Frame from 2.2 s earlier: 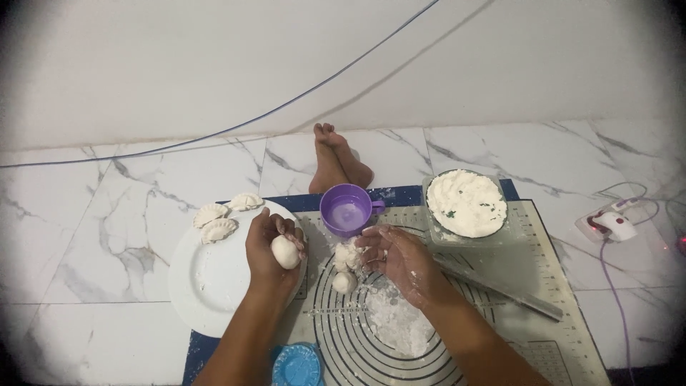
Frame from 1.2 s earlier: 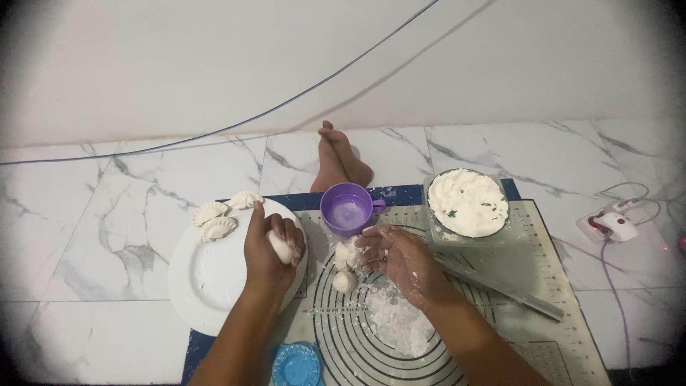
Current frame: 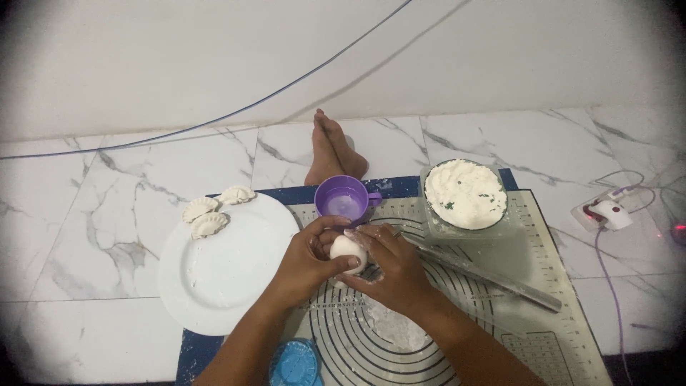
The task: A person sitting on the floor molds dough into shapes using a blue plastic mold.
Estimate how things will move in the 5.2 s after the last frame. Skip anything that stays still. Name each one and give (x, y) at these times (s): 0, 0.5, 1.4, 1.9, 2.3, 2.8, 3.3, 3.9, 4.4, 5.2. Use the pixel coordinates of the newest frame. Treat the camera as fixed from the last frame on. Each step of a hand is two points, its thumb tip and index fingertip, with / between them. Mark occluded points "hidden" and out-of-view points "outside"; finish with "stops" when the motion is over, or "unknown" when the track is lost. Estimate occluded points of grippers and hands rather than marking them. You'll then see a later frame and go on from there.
large piece of white dough: (347, 252) (359, 238) (355, 243) (358, 238) (360, 246) (356, 239) (357, 244) (355, 239) (359, 248) (353, 247)
left hand: (357, 264)/(349, 223) (353, 256)/(343, 216) (353, 254)/(343, 222) (354, 252)/(340, 215) (356, 256)/(344, 220) (349, 242)/(329, 207) (351, 252)/(336, 222) (349, 250)/(334, 216) (352, 254)/(339, 221) (351, 255)/(335, 218)
right hand: (343, 268)/(350, 235) (346, 253)/(363, 216) (357, 245)/(358, 232) (359, 234)/(361, 216) (359, 241)/(359, 236) (365, 234)/(360, 231) (362, 232)/(358, 238) (365, 227)/(358, 224) (356, 238)/(357, 248) (357, 235)/(356, 251)

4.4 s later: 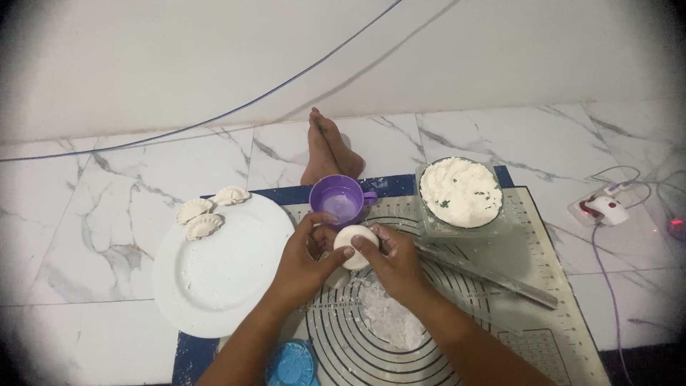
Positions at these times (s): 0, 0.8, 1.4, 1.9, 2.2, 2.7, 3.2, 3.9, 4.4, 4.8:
right hand: (353, 237)/(354, 247) (354, 234)/(353, 250) (357, 235)/(352, 248) (359, 232)/(355, 242) (359, 230)/(354, 238) (349, 243)/(354, 239) (354, 237)/(352, 235) (361, 226)/(357, 234) (364, 227)/(359, 233) (365, 231)/(360, 235)

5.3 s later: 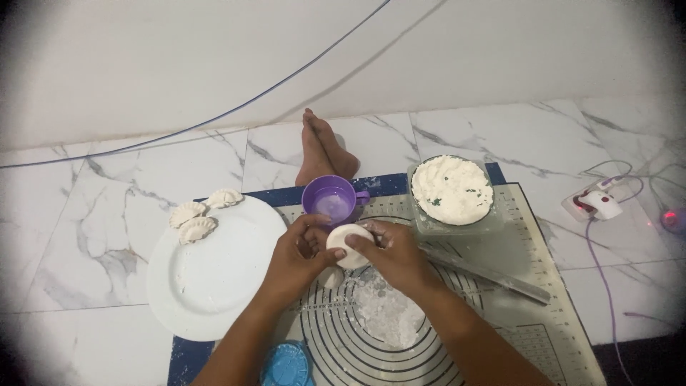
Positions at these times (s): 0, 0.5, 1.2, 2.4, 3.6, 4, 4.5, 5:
left hand: (341, 255)/(329, 222) (336, 243)/(326, 215) (343, 250)/(332, 219) (343, 244)/(338, 224) (338, 244)/(329, 223) (337, 243)/(327, 218) (339, 248)/(330, 222) (332, 234)/(323, 208)
right hand: (350, 236)/(349, 231) (346, 238)/(349, 236) (358, 227)/(356, 221) (360, 231)/(359, 218) (351, 234)/(346, 231) (340, 251)/(344, 240) (345, 245)/(352, 231) (348, 247)/(359, 215)

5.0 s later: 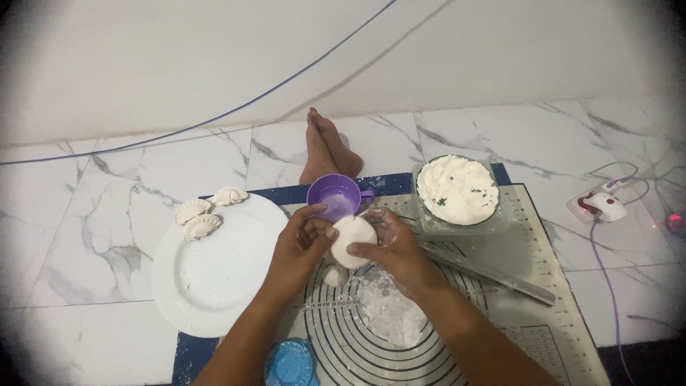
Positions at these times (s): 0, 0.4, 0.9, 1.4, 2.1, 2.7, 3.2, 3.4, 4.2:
left hand: (334, 233)/(325, 207) (337, 235)/(331, 211) (339, 237)/(340, 223) (343, 242)/(347, 231) (346, 245)/(344, 225) (343, 245)/(339, 221) (342, 248)/(332, 217) (344, 251)/(335, 221) (350, 260)/(340, 223)
right hand: (350, 246)/(361, 215) (353, 240)/(364, 213) (353, 232)/(356, 213) (354, 238)/(354, 228) (355, 232)/(355, 227) (354, 233)/(356, 210) (352, 240)/(356, 224) stops

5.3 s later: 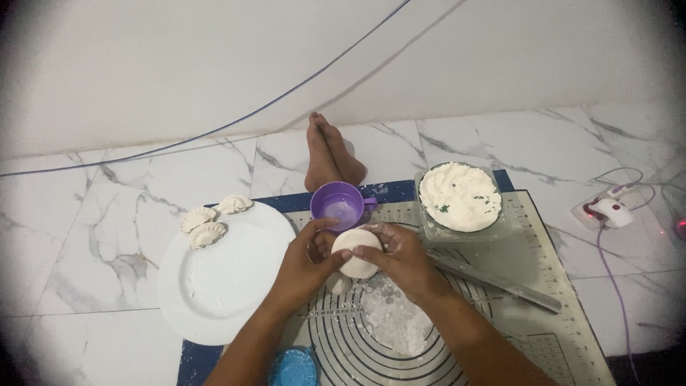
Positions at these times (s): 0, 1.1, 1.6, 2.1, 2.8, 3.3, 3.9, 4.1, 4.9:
large piece of white dough: (357, 253) (360, 256) (357, 258) (355, 260) (370, 241) (373, 242) (370, 236) (373, 235) (379, 220)
blue plastic dumpling mold: (294, 370) (294, 370) (294, 370) (294, 370) (294, 370) (294, 370) (307, 362) (311, 355) (332, 262)
left hand: (347, 257)/(338, 223) (352, 266)/(346, 232) (345, 254)/(339, 232) (343, 253)/(335, 222) (326, 241)/(319, 215) (301, 313)/(290, 283) (300, 358)/(288, 349) (300, 349)/(286, 346) (322, 268)/(321, 268)
right hand: (354, 250)/(358, 231) (365, 243)/(357, 237) (358, 260)/(351, 244) (355, 270)/(350, 245) (377, 241)/(371, 221) (373, 251)/(373, 215) (385, 230)/(372, 216) (391, 227)/(375, 219) (389, 236)/(388, 207)

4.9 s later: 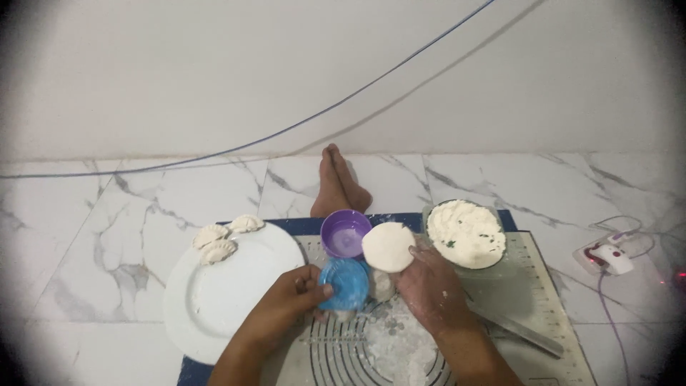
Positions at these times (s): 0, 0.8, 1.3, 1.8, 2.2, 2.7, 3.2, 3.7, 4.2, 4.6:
large piece of white dough: (388, 247) (361, 275) (357, 276) (356, 274) (359, 273) (364, 277) (368, 277) (357, 280) stops
left hand: (330, 289)/(329, 290) (333, 288)/(346, 279) (331, 285)/(343, 276) (332, 284)/(344, 272) (333, 285)/(345, 274) (335, 290)/(346, 277) (333, 295)/(348, 276) (333, 289)/(339, 265) (332, 301)/(347, 264) (337, 298)/(347, 265)
right hand: (397, 263)/(397, 235) (377, 285)/(372, 260) (376, 282)/(377, 250) (374, 279)/(373, 248) (347, 307)/(371, 240) (355, 301)/(366, 248) (370, 285)/(371, 249) (355, 283)/(361, 250) (358, 286)/(358, 251) (331, 327)/(358, 254)

